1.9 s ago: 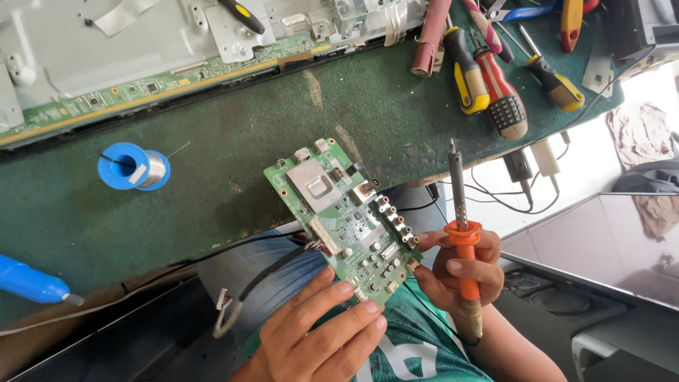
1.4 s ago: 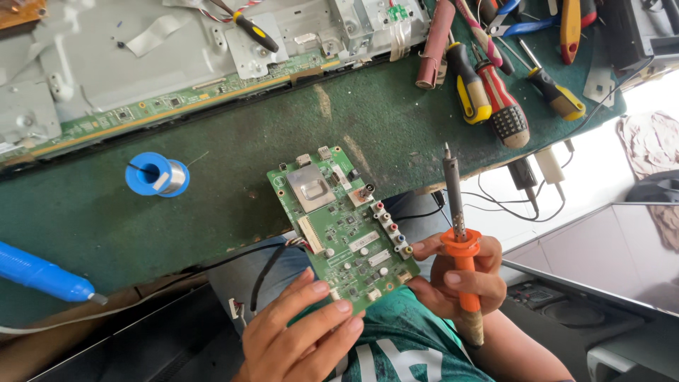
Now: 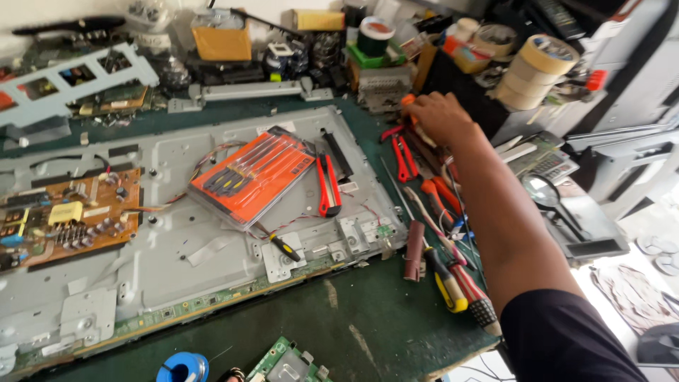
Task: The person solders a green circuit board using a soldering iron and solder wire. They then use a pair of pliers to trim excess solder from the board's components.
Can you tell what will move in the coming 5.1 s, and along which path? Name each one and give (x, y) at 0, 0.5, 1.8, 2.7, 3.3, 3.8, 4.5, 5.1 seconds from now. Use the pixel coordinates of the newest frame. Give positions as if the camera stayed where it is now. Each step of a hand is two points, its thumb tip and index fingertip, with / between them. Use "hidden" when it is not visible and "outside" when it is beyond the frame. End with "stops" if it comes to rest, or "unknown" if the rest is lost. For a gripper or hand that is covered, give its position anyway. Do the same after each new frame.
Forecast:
flat file with black and yellow handle: (274, 239) (274, 239) (274, 239) (272, 234) (343, 263) outside outside outside
right hand: (415, 121)/(407, 112) (403, 122)/(407, 121) (525, 259)/(522, 257) (282, 253)/(282, 233) (369, 266)/(350, 257) outside outside outside

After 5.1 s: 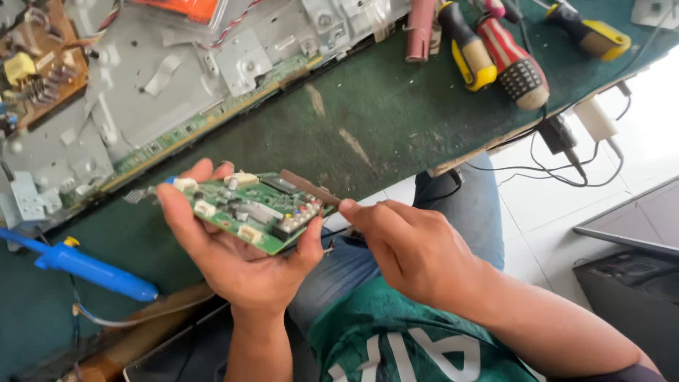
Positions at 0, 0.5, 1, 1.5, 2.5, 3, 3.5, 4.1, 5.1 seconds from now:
green circuit board: (253, 208) (265, 214) (258, 205) (258, 207) (259, 206) (263, 211) (255, 197) (260, 202) (248, 205)
flat file with black and yellow handle: (334, 201) (341, 211) (337, 206) (321, 195) (351, 221) (335, 209) (324, 191) (324, 196) (348, 223)
left hand: (313, 226)/(171, 197) (316, 226)/(175, 195) (317, 226)/(172, 190) (312, 226)/(176, 195) (318, 227)/(173, 184) (313, 225)/(173, 183) (315, 223)/(179, 177) (313, 219)/(175, 174) (308, 221)/(170, 182)
right hand: (374, 233)/(354, 213) (371, 236)/(353, 223) (361, 229)/(352, 219) (358, 221)/(347, 211) (385, 249)/(365, 227) (374, 242)/(350, 214) (374, 237)/(349, 210) (368, 230)/(345, 207) (379, 242)/(358, 229)

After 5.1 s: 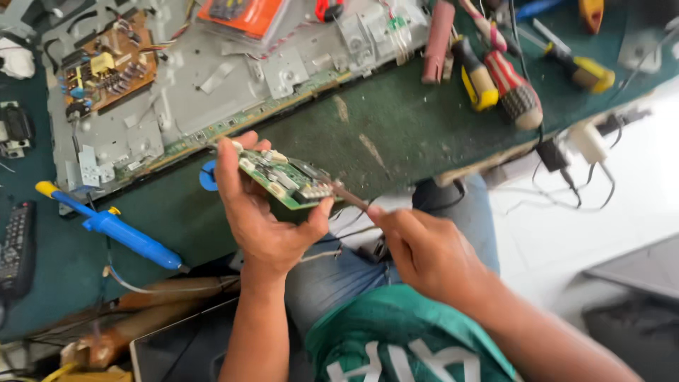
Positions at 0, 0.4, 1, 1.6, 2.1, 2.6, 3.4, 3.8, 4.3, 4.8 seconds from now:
green circuit board: (284, 177) (287, 178) (289, 178) (289, 182) (289, 177) (337, 228) (334, 229) (338, 230) (333, 225) (340, 231)
flat file with black and yellow handle: (363, 205) (346, 191) (348, 179) (345, 176) (356, 169) (398, 244) (379, 226) (401, 235) (403, 228) (415, 222)
left hand: (330, 201)/(230, 147) (325, 204)/(232, 150) (328, 202)/(230, 151) (326, 204)/(224, 149) (330, 209)/(228, 153) (345, 302)/(315, 226) (370, 311)/(360, 297) (386, 310)/(375, 281) (387, 304)/(367, 277) (377, 316)/(371, 315)
right hand: (388, 228)/(371, 215) (381, 223)/(367, 212) (380, 209)/(365, 196) (373, 203)/(362, 193) (386, 200)/(371, 192) (418, 256)/(409, 245) (397, 242)/(390, 238) (418, 242)/(412, 243) (415, 239)/(414, 227) (392, 243)/(415, 228)

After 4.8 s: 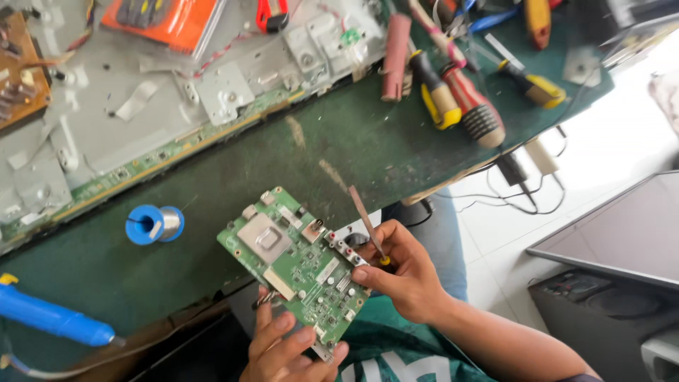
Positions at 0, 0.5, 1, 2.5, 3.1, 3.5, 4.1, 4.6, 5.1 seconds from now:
green circuit board: (297, 265) (267, 280) (259, 281) (239, 284) (245, 290) (249, 288) (252, 282) (253, 280) (277, 273)
flat file with black and yellow handle: (377, 246) (360, 253) (330, 267) (321, 276) (333, 265) (321, 269) (322, 264) (331, 203) (476, 1)
left hand: (347, 353)/(341, 355) (284, 347)/(261, 345) (236, 314)/(208, 255) (171, 322)/(184, 253) (200, 328)/(207, 249) (230, 328)/(214, 253) (253, 324)/(214, 256) (250, 312)/(206, 256) (296, 280)/(296, 287)
right hand: (355, 272)/(377, 251) (333, 292)/(359, 285) (305, 320)/(338, 295) (340, 285)/(333, 271) (348, 279)/(341, 266) (340, 279)/(327, 270) (341, 277)/(327, 265) (354, 221)/(346, 207) (493, 25)/(489, 8)

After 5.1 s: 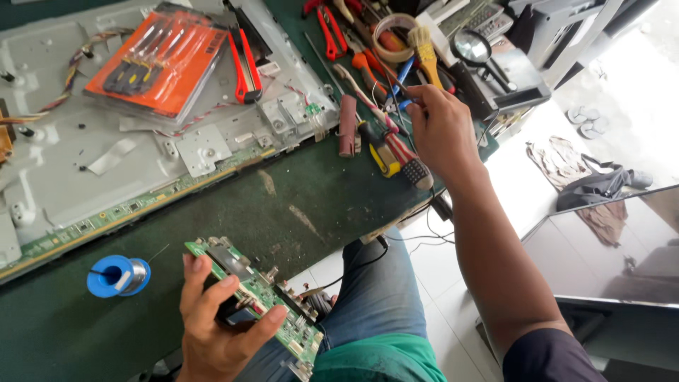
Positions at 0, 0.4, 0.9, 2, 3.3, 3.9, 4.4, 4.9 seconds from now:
green circuit board: (258, 302) (258, 297) (257, 297) (240, 316) (245, 323) (243, 315) (248, 322) (230, 310)
flat file with black and yellow handle: (401, 88) hidden hidden (398, 122) stops
slim file with black and yellow handle: hidden hidden hidden (455, 165) (297, 296) (289, 285) (299, 297) (290, 288)
pink and white toothbrush: (366, 100) (366, 100) (372, 79) hidden (367, 104) stops
left hand: (274, 311)/(279, 311) (277, 305)/(282, 307) (279, 308)/(281, 309) (232, 327)/(191, 300) (199, 319)/(195, 287) (222, 322)/(191, 289) (219, 312)/(197, 283) (209, 312)/(184, 294)
right hand: (414, 103)/(410, 93) (391, 102)/(389, 93) (393, 93)/(402, 85) (452, 164)/(452, 189) (323, 304)/(310, 292) (318, 301)/(305, 290) (320, 299)/(311, 293) (312, 297)/(302, 291)

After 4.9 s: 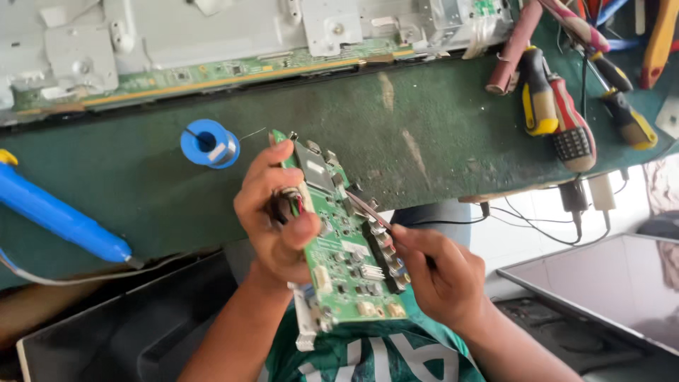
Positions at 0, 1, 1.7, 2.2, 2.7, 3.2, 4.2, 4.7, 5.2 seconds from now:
green circuit board: (342, 231) (357, 234) (335, 238) (333, 236) (328, 228) (320, 230) (323, 236) (335, 233) (317, 231)
slim file with black and yellow handle: (386, 224) (377, 202) (425, 233) (373, 215) (392, 231) (360, 203) (419, 243) (420, 227) (404, 233)
left hand: (319, 224)/(299, 195) (327, 233)/(322, 223) (288, 210)/(286, 171) (281, 194)/(292, 170) (272, 185)/(277, 162) (270, 171)/(284, 163) (268, 189)/(281, 161) (281, 187)/(291, 165) (257, 181)/(274, 159)
right hand: (408, 243)/(400, 233) (409, 233)/(397, 224) (438, 245)/(439, 238) (403, 231)/(389, 223) (412, 241)/(402, 232) (397, 220)/(381, 212) (433, 256)/(430, 248) (433, 240)/(430, 233) (423, 245)/(417, 235)

